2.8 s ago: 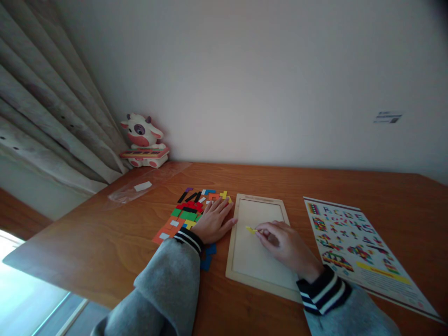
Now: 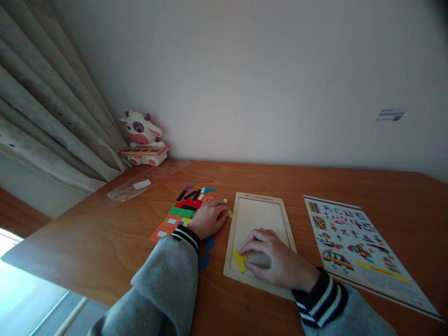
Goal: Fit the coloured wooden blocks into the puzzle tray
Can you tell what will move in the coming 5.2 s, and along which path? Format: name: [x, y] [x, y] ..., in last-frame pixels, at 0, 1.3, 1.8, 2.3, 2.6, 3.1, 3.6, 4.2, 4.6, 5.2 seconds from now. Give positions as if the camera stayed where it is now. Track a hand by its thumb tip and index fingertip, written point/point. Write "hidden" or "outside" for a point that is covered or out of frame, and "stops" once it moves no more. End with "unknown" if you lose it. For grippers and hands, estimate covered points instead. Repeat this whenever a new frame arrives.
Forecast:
yellow T-shaped block: [229, 214] [227, 211] [247, 229] [247, 262] [245, 265] [242, 264] [248, 269] stops
left hand: [228, 213]/[230, 209] [230, 216]/[231, 207] [248, 239]/[252, 223] [236, 243]/[226, 245] [233, 243]/[225, 246] [233, 242]/[225, 245] [212, 243]/[205, 235] [207, 204]/[208, 201] [181, 278]/[193, 220] [190, 203]/[196, 194]
right hand: [248, 268]/[241, 257] [240, 261]/[238, 256] [252, 228]/[251, 216] [247, 259]/[250, 258] [246, 264]/[253, 263] [239, 269]/[249, 264] [242, 252]/[247, 257] stops

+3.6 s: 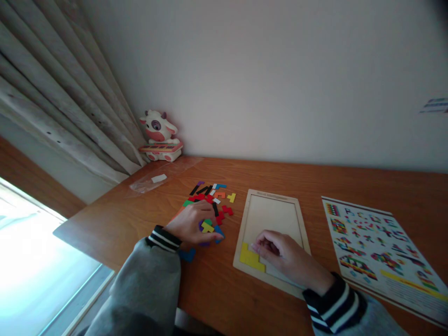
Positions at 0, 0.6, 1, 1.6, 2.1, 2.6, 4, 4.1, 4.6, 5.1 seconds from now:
yellow T-shaped block: [208, 227] [208, 227] [208, 227] [208, 227] [208, 227] [208, 227] [186, 214] [186, 214] [188, 210] [188, 208]
left hand: [222, 236]/[216, 227] [218, 198]/[219, 195] [193, 264]/[205, 213] [202, 197]/[208, 189] [201, 208]/[213, 204] [204, 213]/[210, 210] [206, 215]/[209, 210] [205, 215]/[210, 210] [206, 211]/[210, 208] [205, 210]/[209, 205]
right hand: [252, 246]/[257, 252] [253, 247]/[258, 254] [252, 247]/[258, 255] [254, 247]/[258, 256] [254, 246]/[258, 255] [255, 248]/[260, 256] [229, 201]/[233, 198] [231, 200]/[234, 197] [229, 198]/[232, 194] [225, 196]/[229, 192]

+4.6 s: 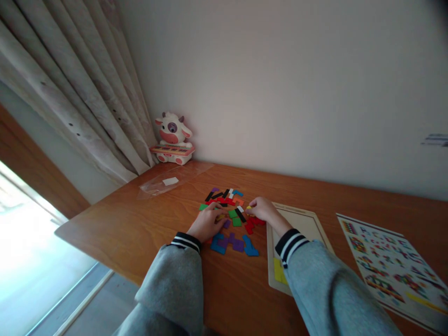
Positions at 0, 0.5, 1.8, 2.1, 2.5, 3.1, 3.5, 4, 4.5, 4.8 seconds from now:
yellow T-shaped block: [249, 208] [247, 208] [304, 233] [304, 232] [310, 228] [312, 235] [322, 250] [312, 268] [318, 281] [318, 281]
yellow T-shaped block: [221, 217] [223, 215] [245, 212] [263, 212] [324, 228] [328, 232] [330, 234] [333, 238] stops
yellow T-shaped block: hidden hidden hidden hidden [311, 221] [313, 229] [310, 229] [313, 231] stops
left hand: [226, 219]/[229, 216] [224, 218]/[229, 213] [231, 218]/[231, 208] [243, 220]/[241, 203] [294, 231]/[286, 211] [298, 235]/[289, 232] [296, 234]/[287, 231] [299, 237]/[289, 234] stops
right hand: [245, 208]/[248, 204] [242, 205]/[244, 201] [297, 233]/[296, 228] [297, 233]/[295, 228] [307, 229]/[300, 224] [304, 233]/[297, 228] [308, 246]/[304, 239] [301, 263]/[295, 259] [310, 281]/[315, 277] [308, 283]/[311, 273]

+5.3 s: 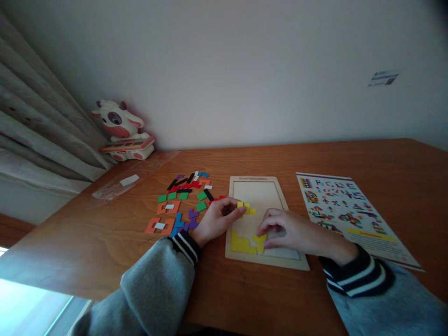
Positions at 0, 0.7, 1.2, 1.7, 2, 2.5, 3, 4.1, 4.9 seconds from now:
yellow T-shaped block: [249, 210] [252, 211] [248, 212] [245, 224] [244, 226] [244, 226] [245, 231] [248, 234] [247, 235]
right hand: [263, 248]/[259, 237] [254, 219]/[255, 217] [249, 219]/[250, 216] [246, 226]/[246, 225] [247, 223]/[246, 225] [248, 228]/[245, 224] [248, 226]/[244, 224] [251, 218]/[252, 224] [254, 213]/[250, 213]

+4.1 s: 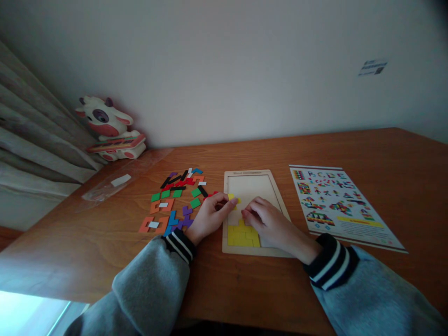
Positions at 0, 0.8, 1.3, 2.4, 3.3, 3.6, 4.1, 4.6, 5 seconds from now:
yellow T-shaped block: [233, 199] [238, 203] [236, 202] [238, 203] [238, 205] [240, 207] [243, 205] [251, 202] [253, 212]
left hand: [239, 201]/[234, 208] [242, 206]/[239, 205] [240, 204]/[237, 207] [243, 210]/[240, 209] [238, 201]/[237, 200] [239, 204]/[237, 201] [237, 202]/[237, 200] [238, 210]/[239, 206] [239, 210]/[240, 207]
right hand: [245, 212]/[246, 219] [246, 207]/[243, 207] [244, 209]/[244, 218] [246, 206]/[244, 204] [244, 208]/[241, 206] [245, 207]/[243, 201] [249, 205]/[245, 202] [254, 202]/[250, 198] [255, 208]/[250, 203]

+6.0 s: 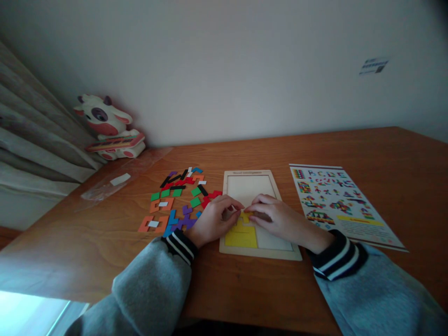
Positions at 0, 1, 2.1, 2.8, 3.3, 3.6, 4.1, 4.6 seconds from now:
green square block: [195, 203] [195, 203] [194, 203] [205, 210] [230, 212] [231, 217] [231, 223] [228, 223]
left hand: [239, 212]/[243, 210] [236, 213]/[244, 212] [197, 206]/[201, 198] [206, 215]/[208, 207] [227, 217]/[232, 215] [229, 226]/[235, 219] [228, 228]/[233, 224] [203, 199]/[205, 190]
right hand: [250, 217]/[242, 214] [248, 216]/[244, 217] [258, 200]/[257, 201] [257, 199]/[256, 201] [255, 201]/[255, 202] [256, 202]/[254, 204] [248, 218]/[244, 218] [249, 217]/[243, 215]

